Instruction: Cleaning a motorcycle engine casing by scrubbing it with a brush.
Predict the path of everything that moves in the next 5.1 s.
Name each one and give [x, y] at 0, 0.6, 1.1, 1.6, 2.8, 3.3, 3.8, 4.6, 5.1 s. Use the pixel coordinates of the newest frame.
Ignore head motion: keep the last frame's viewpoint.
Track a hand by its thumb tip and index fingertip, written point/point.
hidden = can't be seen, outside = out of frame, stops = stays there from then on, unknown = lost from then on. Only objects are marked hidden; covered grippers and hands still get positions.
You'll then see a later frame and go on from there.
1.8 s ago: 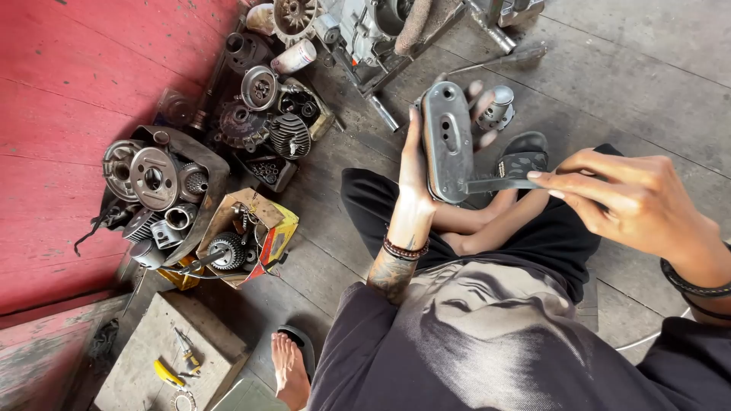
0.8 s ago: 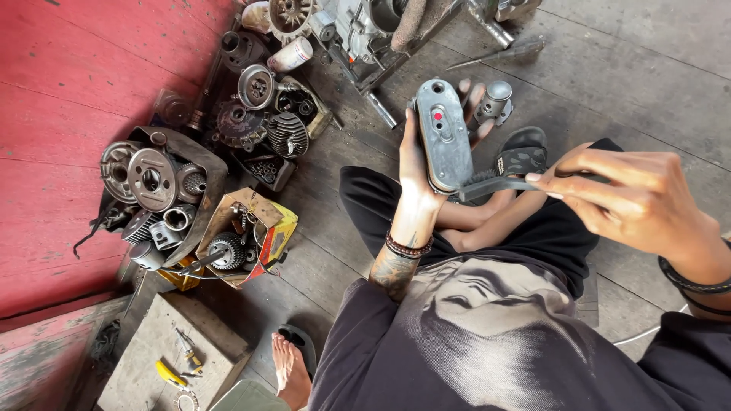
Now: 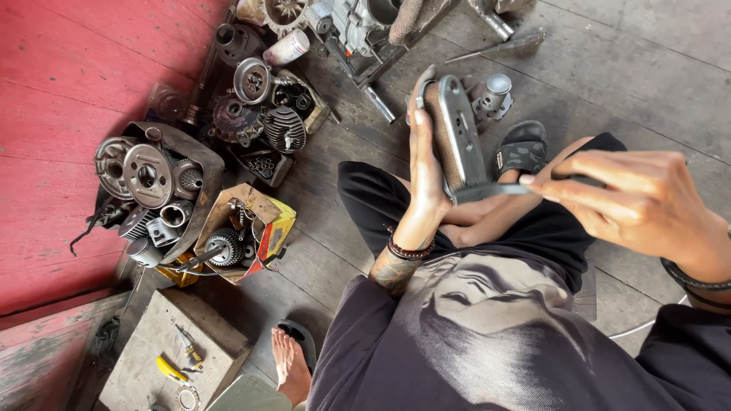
oval metal air filter: [455, 135] [480, 154] [451, 147] [466, 154] [473, 165] [481, 178] [490, 181] [473, 170] [470, 167]
black-handled wire brush: [520, 187] [531, 160] [524, 198] [532, 194] [572, 156] [577, 165] [560, 171] [546, 177] [536, 167]
left hand: [419, 111]/[430, 72] [443, 121]/[475, 75] [414, 108]/[448, 69] [429, 112]/[470, 76] [471, 136]/[512, 133] [456, 141]/[498, 117] [461, 142]/[501, 112] [445, 136]/[473, 101] [437, 138]/[462, 100]
right hand: [563, 181]/[539, 183] [572, 158]/[547, 152] [555, 200]/[540, 197] [560, 193]/[541, 190] [554, 158]/[565, 158] [551, 159]/[562, 159] [537, 173]/[545, 168] [550, 180]/[559, 168] [535, 165]/[547, 158]

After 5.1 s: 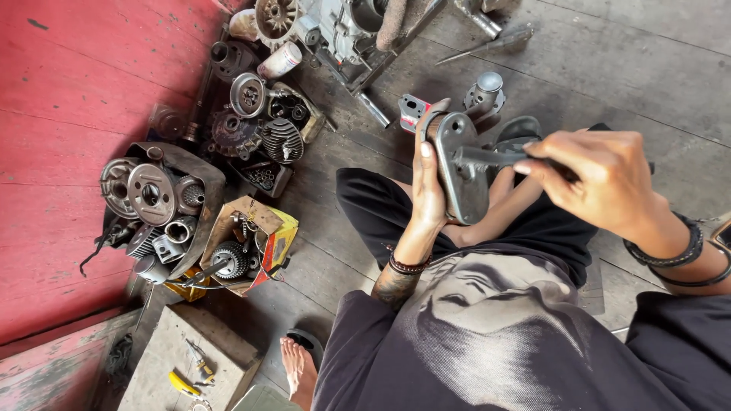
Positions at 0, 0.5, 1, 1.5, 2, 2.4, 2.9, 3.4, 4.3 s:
oval metal air filter: [459, 167] [459, 163] [449, 162] [453, 162] [441, 154] [464, 174] [457, 167] [459, 170] [473, 179]
black-handled wire brush: [525, 161] [534, 161] [520, 169] [520, 153] [512, 170] [534, 144] [521, 171] [546, 152] [572, 131]
left hand: [424, 140]/[447, 100] [433, 143]/[447, 104] [415, 137]/[437, 96] [418, 138]/[439, 100] [409, 140]/[422, 98] [431, 158]/[452, 109] [422, 150]/[450, 106] [440, 156]/[461, 115] [437, 153]/[469, 124]
right hand: [524, 159]/[536, 152] [535, 153]/[549, 152] [517, 171]/[533, 161] [513, 151]/[531, 150] [511, 172]/[526, 165] [531, 144]/[542, 145] [507, 166]/[519, 165] [547, 149]/[567, 145] [580, 132]/[592, 149]

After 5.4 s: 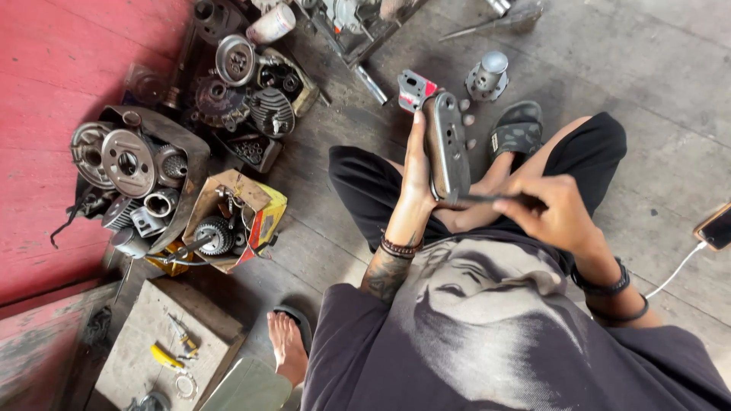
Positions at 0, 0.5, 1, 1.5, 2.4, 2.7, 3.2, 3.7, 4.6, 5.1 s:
oval metal air filter: [447, 146] [454, 148] [446, 168] [465, 134] [460, 129] [465, 122] [456, 108] stops
black-handled wire brush: [493, 200] [518, 166] [472, 160] [482, 133] hidden hidden [524, 116] [516, 111] stops
silver cylindrical metal cup: [491, 69] [491, 69] [491, 69] [491, 69] [486, 81] [484, 82] [454, 62] [481, 85] hidden hidden
left hand: [419, 114]/[439, 103] [434, 108]/[413, 130] [440, 150]/[427, 149] [425, 145]/[418, 122] [478, 115]/[486, 77] [470, 113]/[483, 87] [451, 89]/[438, 60] [472, 114]/[477, 87] unknown
right hand: [494, 202]/[507, 204] [484, 176]/[498, 150] [455, 174]/[459, 176] [464, 150]/[479, 145] [457, 135]/[476, 119] [462, 134]/[473, 117] [509, 122]/[510, 120] [500, 120]/[501, 121] stops

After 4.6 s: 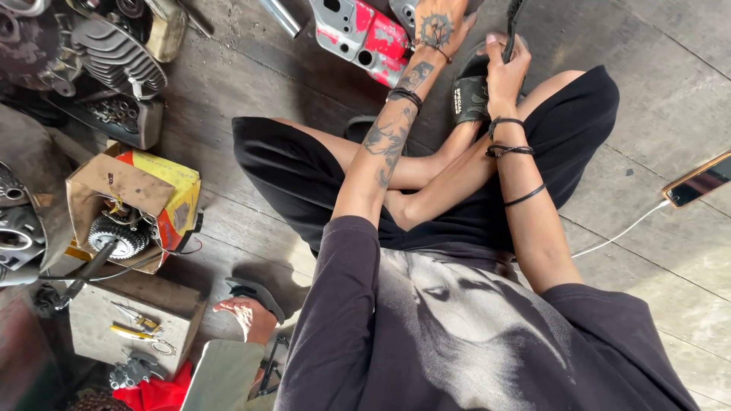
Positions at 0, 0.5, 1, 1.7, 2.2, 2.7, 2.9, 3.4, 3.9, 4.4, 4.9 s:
black-handled wire brush: [512, 23] [514, 30] [512, 30] [517, 29] [527, 22] [496, 174] [482, 207] [500, 192] [533, 211] [497, 305] [464, 253]
red and silver metal casing: [360, 37] [360, 37] [360, 37] [367, 50] [384, 54] [421, 129] [411, 144] [442, 238] [420, 198] [375, 239] [415, 256]
right hand: [491, 38]/[489, 38] [495, 39]/[491, 38] [491, 37]/[488, 36] [496, 44]/[492, 42] [507, 37]/[505, 32] [499, 175]/[511, 143] [487, 205]/[503, 173] [498, 258]/[479, 186] [532, 238]/[505, 204] [495, 324]/[485, 288] [459, 285]/[442, 277]

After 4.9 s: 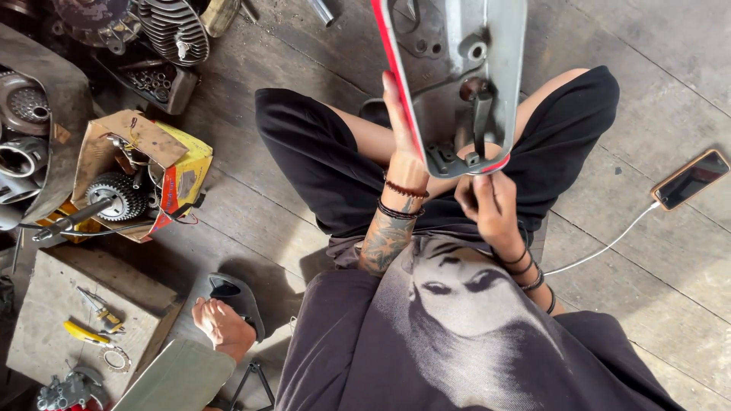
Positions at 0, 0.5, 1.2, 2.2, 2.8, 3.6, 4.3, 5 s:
black-handled wire brush: [480, 143] [474, 157] [488, 137] [471, 159] [475, 179] [482, 168] [502, 207] [620, 148]
red and silver metal casing: [451, 80] [438, 73] [428, 80] [420, 80] [428, 85] [422, 77] [413, 79] [488, 94]
left hand: [383, 77]/[443, 72] [374, 77]/[434, 64] [365, 95]/[416, 70] [361, 83]/[407, 57] [383, 74]/[438, 55] [361, 94]/[404, 62] [357, 86]/[399, 53] [420, 83]/[486, 73]
right hand: [474, 180]/[456, 180] [474, 187]/[457, 198] [488, 158]/[474, 160] [481, 183]/[458, 184] [484, 193]/[465, 203] [478, 182]/[476, 183] [509, 229]/[499, 205] [660, 145]/[699, 113]

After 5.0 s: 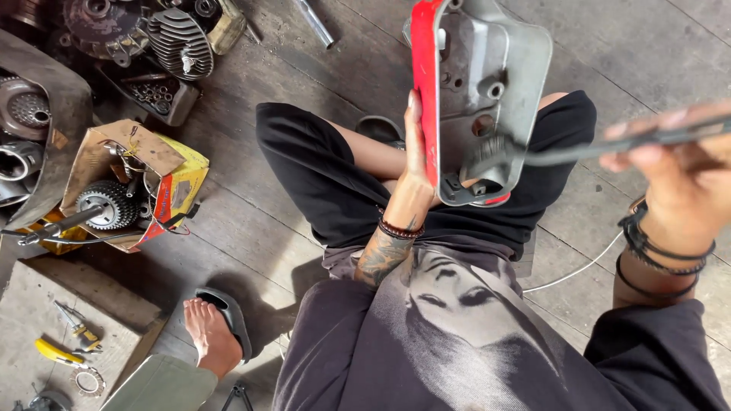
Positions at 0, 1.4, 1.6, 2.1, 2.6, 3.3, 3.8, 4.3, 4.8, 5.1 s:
black-handled wire brush: [600, 148] [522, 104] [566, 72] [535, 113] [497, 151] [531, 139] [540, 136] [517, 159] [519, 128] [505, 147]
red and silver metal casing: [477, 103] [468, 120] [477, 120] [476, 116] [484, 115] [519, 117] [514, 119] [485, 117] [483, 117] [469, 111]
left hand: [414, 93]/[475, 85] [401, 96]/[456, 83] [411, 92]/[466, 86] [410, 95]/[464, 83] [417, 95]/[463, 84] [451, 100]/[495, 96] [442, 92]/[491, 85] [418, 101]/[459, 86] [412, 99]/[460, 83] [406, 97]/[458, 85]
right hand: [635, 145]/[667, 115] [527, 92]/[565, 33] [586, 68]/[594, 55] [524, 150]/[560, 137] [505, 155]/[534, 196] [538, 155]/[559, 189] [537, 148]/[560, 180] [524, 175]/[550, 209] [522, 152]/[547, 186] [511, 168]/[537, 198]

